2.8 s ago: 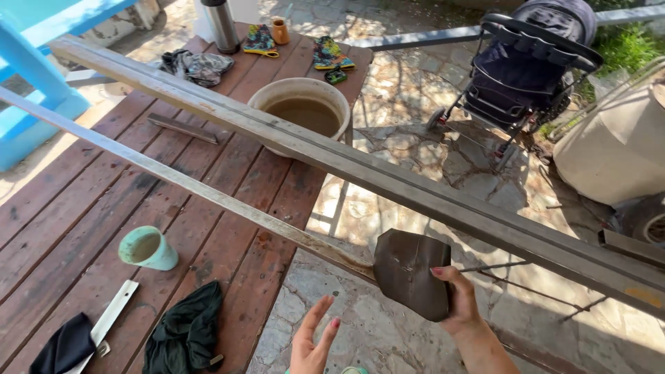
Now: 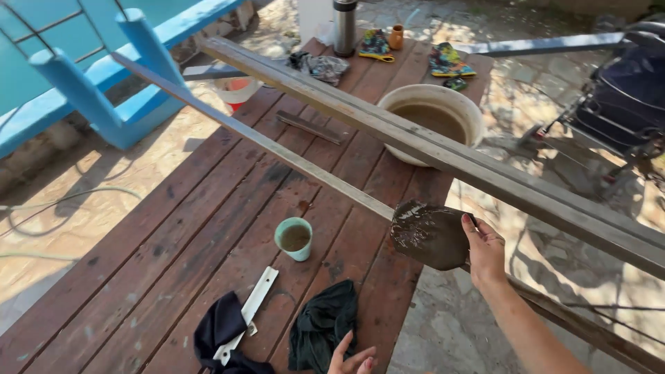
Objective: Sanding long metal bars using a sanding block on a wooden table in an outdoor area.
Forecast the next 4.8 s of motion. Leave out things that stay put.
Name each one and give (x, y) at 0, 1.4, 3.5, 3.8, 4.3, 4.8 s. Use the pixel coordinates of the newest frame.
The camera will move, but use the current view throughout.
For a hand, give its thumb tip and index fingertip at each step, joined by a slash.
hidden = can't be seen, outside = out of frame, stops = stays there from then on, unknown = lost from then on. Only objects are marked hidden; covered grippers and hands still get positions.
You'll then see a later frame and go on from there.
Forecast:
dark sandpaper sheet: (432, 235) (565, 313) (595, 326) (664, 347) (580, 313) (556, 311)
left hand: (369, 359)/(352, 334) (425, 193)/(394, 189) unknown
right hand: (465, 217)/(462, 220) (494, 318)/(563, 283) (546, 300)/(598, 293) (579, 317)/(649, 311) (517, 302)/(581, 283) (498, 314)/(552, 280)

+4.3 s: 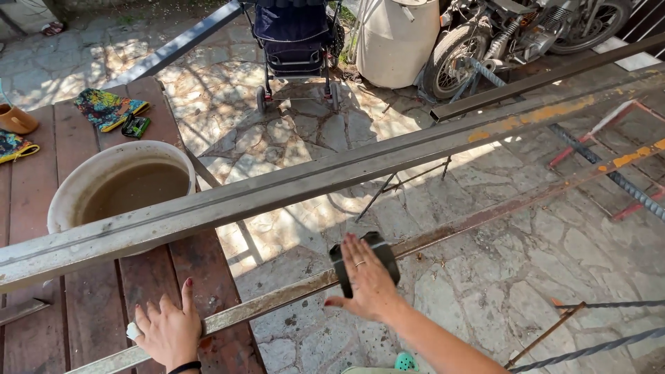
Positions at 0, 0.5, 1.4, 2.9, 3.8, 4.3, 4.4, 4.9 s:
dark sandpaper sheet: (365, 264) (353, 278) (447, 231) (441, 228) (456, 239) (450, 231) (409, 252) (419, 256)
dark green rag: hidden outside outside (287, 305) (257, 309) (242, 312) (260, 302) (313, 288)
left hand: (189, 281)/(168, 298) outside/(218, 366) outside (272, 296)/(261, 297) unknown
right hand: (330, 301)/(349, 240) (329, 322)/(333, 258) (426, 260)/(423, 213) (409, 248)/(425, 213) (406, 266)/(434, 224) (403, 255)/(429, 215) (373, 280)/(393, 230) (391, 296)/(406, 238)

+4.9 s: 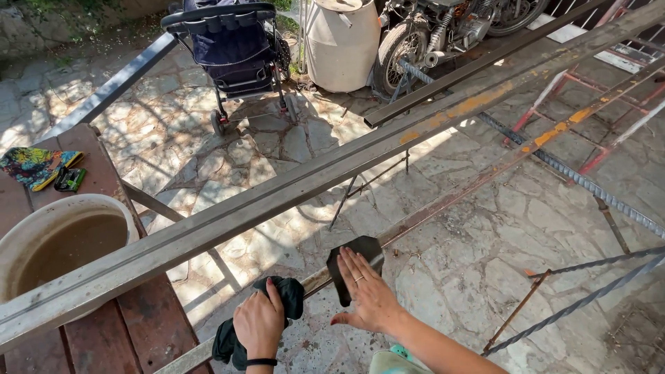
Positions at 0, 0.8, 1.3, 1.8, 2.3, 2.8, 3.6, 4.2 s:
dark sandpaper sheet: (355, 267) (370, 260) (384, 247) (406, 234) (405, 228) (394, 233) (372, 254) (367, 238)
dark green rag: (265, 315) (265, 313) (261, 313) (263, 317) (259, 319) (266, 318) (284, 311) (310, 292)
left hand: (271, 284)/(270, 314) (267, 284)/(268, 318) (264, 285)/(267, 318) (263, 286)/(267, 318) (263, 287)/(268, 316) (272, 287)/(270, 316) (303, 328)/(287, 300) (334, 306)/(303, 304)
right hand: (331, 313)/(343, 251) (350, 308)/(352, 246) (367, 295)/(370, 237) (382, 285)/(387, 228) (371, 278)/(381, 221) (356, 273)/(373, 221) (335, 288)/(360, 238) (326, 267)/(352, 221)

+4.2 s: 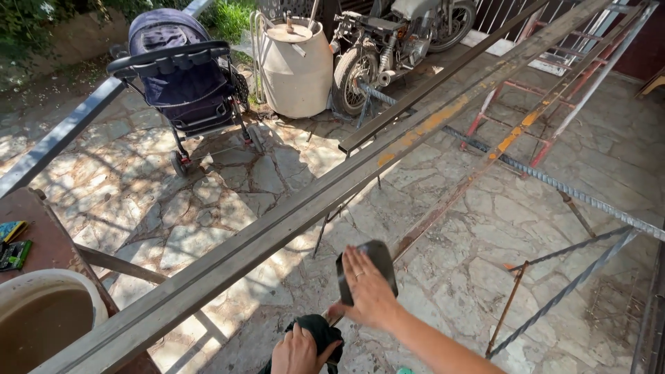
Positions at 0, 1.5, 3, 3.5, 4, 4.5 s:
dark sandpaper sheet: (367, 272) (428, 232) (427, 224) (435, 215) (425, 225) (405, 236)
left hand: (340, 349)/(306, 353) (345, 337)/(308, 349) (345, 329)/(315, 336) (344, 330)/(310, 347) (344, 332)/(309, 346) (348, 335)/(311, 353)
right hand: (331, 312)/(347, 256) (396, 282)/(405, 227) (398, 258)/(402, 212) (404, 247)/(414, 205) (390, 260)/(403, 215) (371, 269)/(385, 224)

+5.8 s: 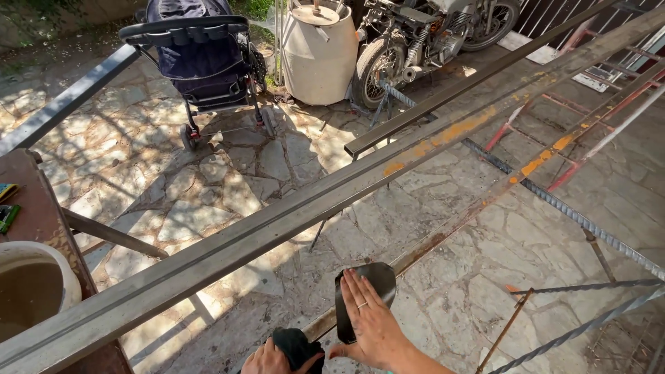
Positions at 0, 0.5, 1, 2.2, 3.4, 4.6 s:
dark sandpaper sheet: (365, 297) (399, 271) (440, 240) (411, 275) (435, 259) (432, 243)
dark green rag: (295, 350) (303, 342) (312, 334) (305, 343) (302, 347) (322, 330)
right hand: (331, 344)/(346, 273) (371, 319)/(384, 256) (407, 281)/(422, 229) (388, 332)/(394, 266) (409, 307)/(416, 246) (385, 270)/(415, 229)

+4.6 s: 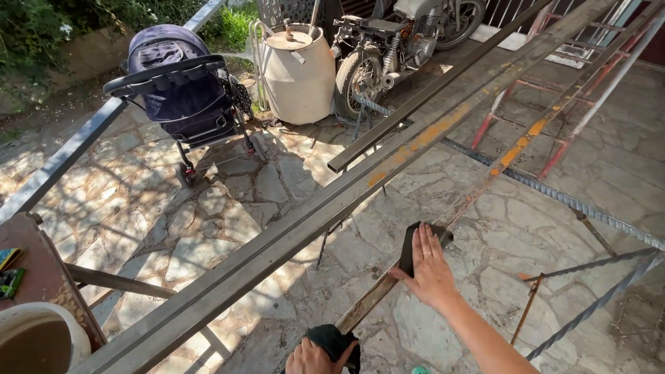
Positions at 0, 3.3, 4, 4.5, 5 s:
dark sandpaper sheet: (424, 245) (446, 235) (440, 242) (453, 224) (442, 219)
dark green rag: (330, 346) (326, 344) (312, 363) stops
left hand: (356, 344)/(318, 358) (354, 338)/(325, 338) (347, 343)/(315, 358) (351, 342)/(319, 350) (350, 341)/(313, 356)
right hand: (382, 278)/(406, 234) (427, 284)/(424, 227) (427, 296)/(417, 234) (440, 267)/(438, 216) (416, 248)/(431, 204)

